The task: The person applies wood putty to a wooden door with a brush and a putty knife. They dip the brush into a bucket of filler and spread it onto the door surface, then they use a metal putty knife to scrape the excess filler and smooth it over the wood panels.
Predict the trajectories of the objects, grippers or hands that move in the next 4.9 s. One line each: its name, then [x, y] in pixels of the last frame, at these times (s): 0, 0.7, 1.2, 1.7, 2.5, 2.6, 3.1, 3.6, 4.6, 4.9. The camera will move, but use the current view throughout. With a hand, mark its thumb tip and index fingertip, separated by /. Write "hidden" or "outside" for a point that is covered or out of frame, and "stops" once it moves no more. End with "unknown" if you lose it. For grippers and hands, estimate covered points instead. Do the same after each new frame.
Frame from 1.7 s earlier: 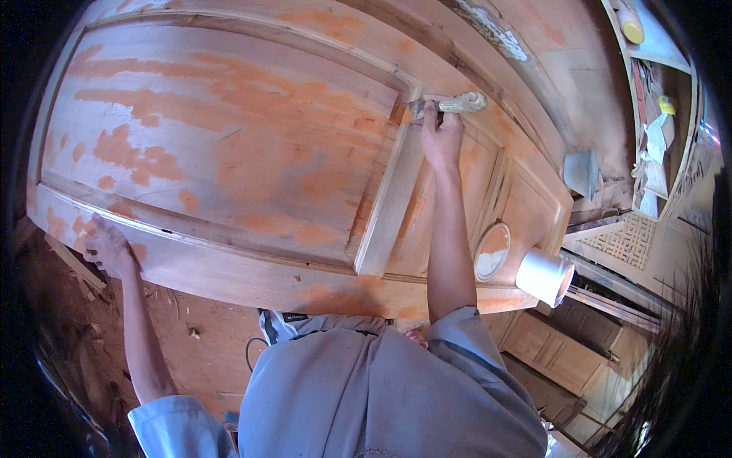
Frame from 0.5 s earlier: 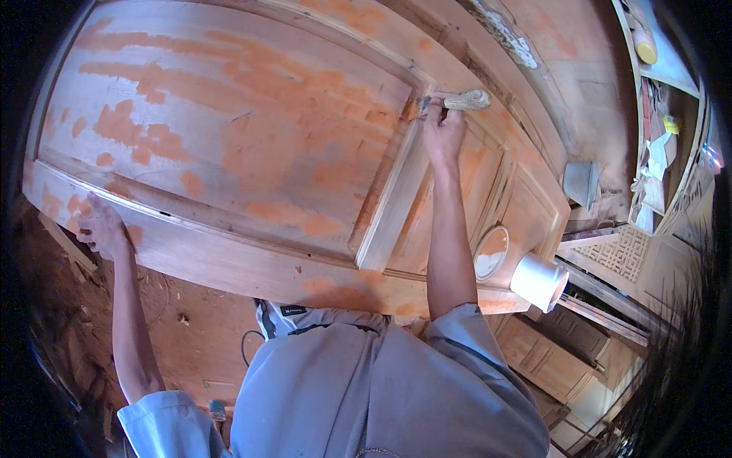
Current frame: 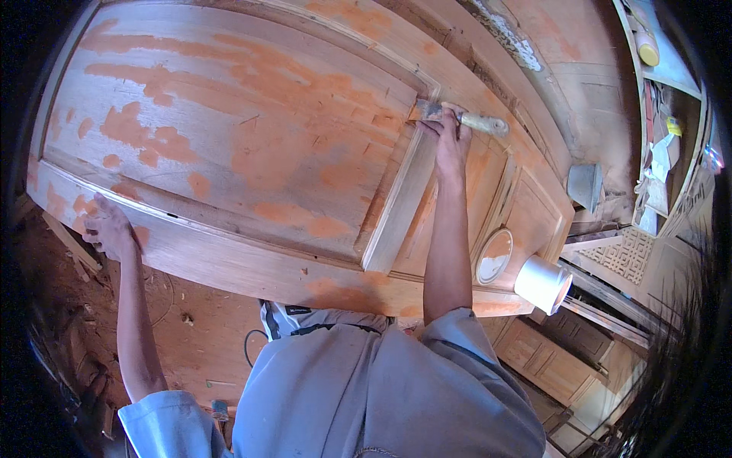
metal putty knife with worn handle: [459, 117] [451, 121] [457, 133] [454, 132] [374, 106] [388, 102] [451, 125] [442, 122] [453, 141] [459, 139]
right hand: [448, 110]/[444, 106] [440, 117]/[437, 113] [450, 126]/[444, 120] [442, 128]/[438, 124] [383, 119]/[390, 108] [397, 118]/[402, 108] [436, 124]/[435, 121] [431, 123]/[429, 121] [443, 133]/[441, 127] [453, 132]/[448, 126]

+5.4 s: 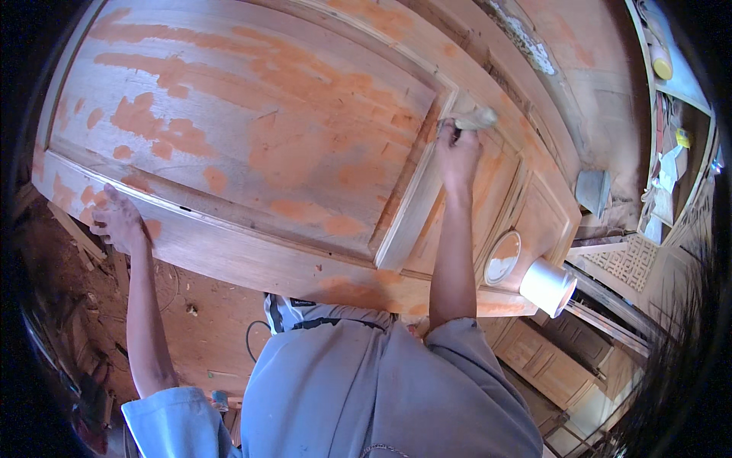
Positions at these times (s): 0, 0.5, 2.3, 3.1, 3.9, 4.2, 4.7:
metal putty knife with worn handle: [463, 121] [400, 96] [486, 148] [465, 138] [461, 129] [456, 101] [426, 100]
left hand: [113, 186]/[94, 213] [112, 183]/[95, 210] [111, 185]/[94, 214] [111, 181]/[93, 213] [111, 178]/[93, 209] [211, 185]/[169, 168] [413, 162]/[390, 121]
right hand: [446, 124]/[447, 119] [402, 113]/[413, 103] [482, 139]/[477, 132] [448, 137]/[446, 131] [458, 123]/[449, 119] [453, 97]/[444, 98] [421, 99]/[415, 101]

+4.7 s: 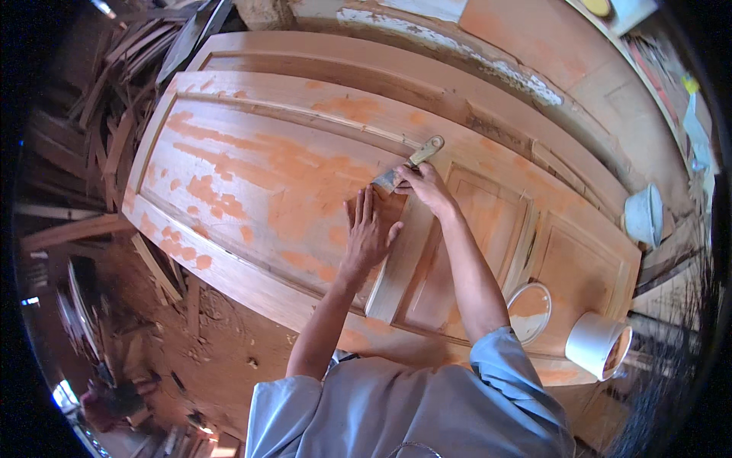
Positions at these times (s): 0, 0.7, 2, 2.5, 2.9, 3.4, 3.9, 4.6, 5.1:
metal putty knife with worn handle: [408, 166] [447, 265] [603, 387] [588, 384] [524, 383] [480, 362] [482, 365] [486, 387] [485, 361]
left hand: [401, 223]/[376, 190] [382, 292]/[377, 288] [566, 398]/[568, 387] [531, 391]/[528, 385] [496, 385]/[492, 379] [477, 401]/[491, 380] [470, 397]/[484, 378] [467, 416]/[483, 400] [478, 402]/[491, 380]
right hand: [401, 167]/[401, 170] [450, 263]/[443, 263] [588, 395]/[591, 390] [581, 393]/[575, 388] [521, 393]/[519, 389] [465, 376]/[474, 369] [460, 373]/[472, 363] [474, 398]/[472, 390] [473, 363]/[470, 358]

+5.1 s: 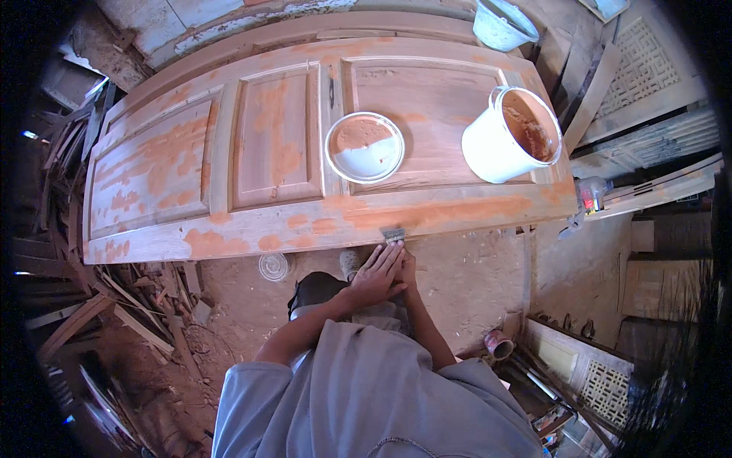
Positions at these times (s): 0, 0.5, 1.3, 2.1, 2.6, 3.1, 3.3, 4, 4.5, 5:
metal putty knife with worn handle: [393, 239] [401, 255] [410, 239] [557, 162] [561, 162] [520, 123] [501, 126] [542, 138] [534, 146] [526, 154]
left hand: [406, 287]/[402, 251] [403, 301]/[407, 268] [399, 282]/[397, 263] [385, 189]/[368, 168] [310, 202]/[321, 189] [277, 209]/[258, 207] [291, 204]/[265, 201] [287, 210]/[266, 207] unknown
right hand: [392, 253]/[389, 251] [408, 263]/[403, 266] [413, 239]/[427, 243] [559, 187]/[567, 158] [569, 188]/[572, 166] [531, 132]/[523, 126] [515, 141]/[514, 141] [561, 138]/[553, 143] [524, 127]/[523, 129] [538, 147]/[540, 154]

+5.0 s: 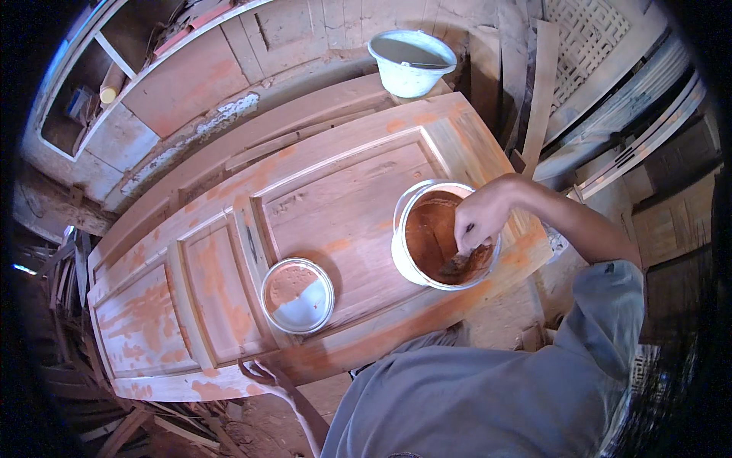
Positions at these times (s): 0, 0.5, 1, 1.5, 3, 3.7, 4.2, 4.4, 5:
metal putty knife with worn handle: [460, 259] [478, 220] [438, 237] [469, 246] [487, 249] [499, 262] [486, 264] [498, 271] [492, 253]
right hand: [471, 248]/[479, 248] [485, 215]/[483, 223] [459, 253]/[465, 251] [482, 234]/[483, 243] [505, 266]/[506, 257] [501, 266]/[503, 259] [493, 278]/[497, 269] [498, 275]/[501, 269] [503, 272]/[499, 269]

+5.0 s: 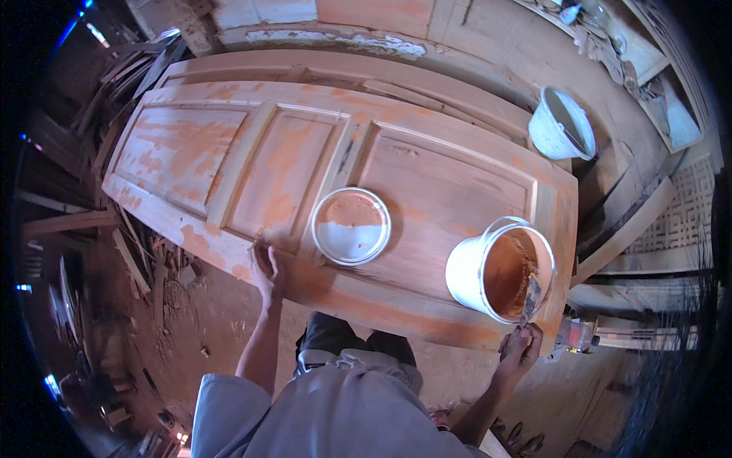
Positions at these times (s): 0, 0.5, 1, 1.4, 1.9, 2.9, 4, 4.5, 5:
metal putty knife with worn handle: [527, 311] [526, 321] [434, 301] [397, 313] [403, 242] [367, 169] [204, 186] [190, 239] [194, 258]
left hand: [271, 249]/[264, 243] [284, 296]/[280, 287] [210, 335]/[222, 338] [225, 324]/[230, 322] [189, 301]/[192, 303] [161, 202]/[154, 208] [162, 198]/[152, 205] [183, 247]/[188, 220] [179, 254]/[188, 237]
right hand: [525, 331]/[523, 327] [529, 327]/[525, 320] [433, 321]/[445, 299] [394, 315]/[418, 285] [404, 247]/[417, 234] [369, 162]/[374, 160] [207, 170]/[207, 180] [197, 228]/[196, 229] [189, 263]/[198, 255]

